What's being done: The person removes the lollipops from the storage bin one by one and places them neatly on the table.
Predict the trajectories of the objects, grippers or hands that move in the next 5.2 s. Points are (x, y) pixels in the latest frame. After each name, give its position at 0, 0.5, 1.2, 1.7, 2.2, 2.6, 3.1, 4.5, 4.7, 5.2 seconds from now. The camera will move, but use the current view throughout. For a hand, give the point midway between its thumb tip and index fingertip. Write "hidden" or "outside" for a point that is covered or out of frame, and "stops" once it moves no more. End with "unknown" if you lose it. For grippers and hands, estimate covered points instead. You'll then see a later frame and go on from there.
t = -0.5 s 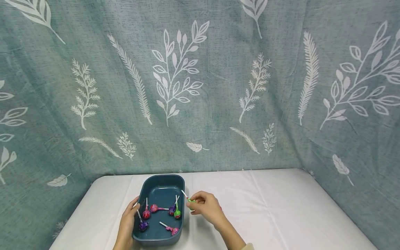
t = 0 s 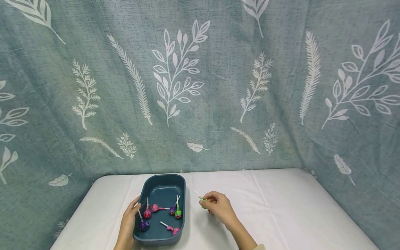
green lollipop: (205, 201) (213, 198) (226, 205) (227, 209) (226, 209) (225, 208) (228, 204) (225, 207) stops
right hand: (205, 198) (216, 196) (229, 198) stops

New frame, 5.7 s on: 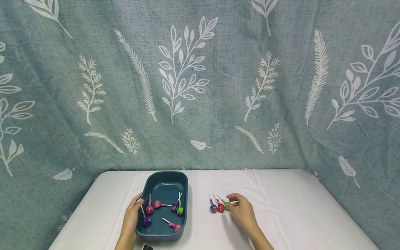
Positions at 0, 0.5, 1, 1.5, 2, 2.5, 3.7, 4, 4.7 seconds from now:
right hand: (230, 198) (220, 199) (203, 199) (184, 199) (171, 202) (164, 205) (151, 217) (150, 220) (152, 224)

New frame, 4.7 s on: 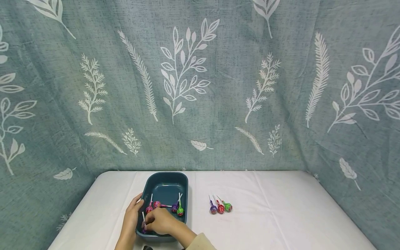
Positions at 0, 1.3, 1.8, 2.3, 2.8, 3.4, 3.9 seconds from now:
purple lollipop: (146, 226) (161, 213) (171, 209) (182, 207) (196, 206) (209, 206) (219, 203)
right hand: (152, 224) (165, 211) (175, 207) (185, 203) (198, 199) (211, 200) (221, 199)

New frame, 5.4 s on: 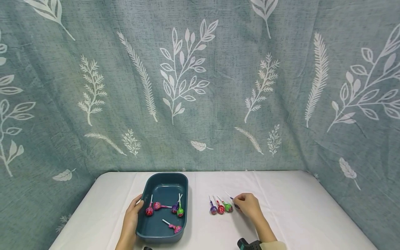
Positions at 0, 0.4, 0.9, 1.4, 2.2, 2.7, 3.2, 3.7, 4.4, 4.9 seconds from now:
right hand: (238, 198) (238, 198) (236, 198) (235, 198) (237, 196) (239, 195) (234, 193) (222, 194) (197, 193) (179, 194)

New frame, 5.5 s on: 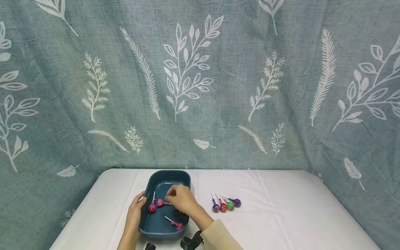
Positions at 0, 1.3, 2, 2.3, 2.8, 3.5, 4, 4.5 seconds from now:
pinkish-red lollipop: (152, 208) (152, 208) (151, 206) (152, 208) (153, 210) (160, 207) (165, 207) (172, 206)
right hand: (172, 194) (158, 202) (154, 207) (157, 211) (160, 211) (164, 206) (169, 200) (175, 199)

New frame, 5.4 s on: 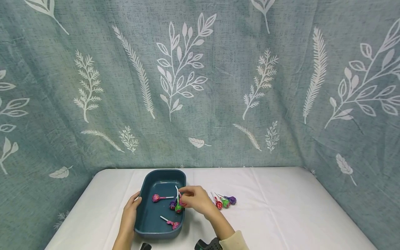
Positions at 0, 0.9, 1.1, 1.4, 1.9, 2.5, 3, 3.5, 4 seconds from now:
pinkish-red lollipop: (183, 202) (202, 200) (207, 201) (213, 202) (229, 202) (241, 199) (241, 199) stops
right hand: (185, 192) (205, 191) (210, 192) (217, 193) (231, 191) (243, 189) (242, 190) stops

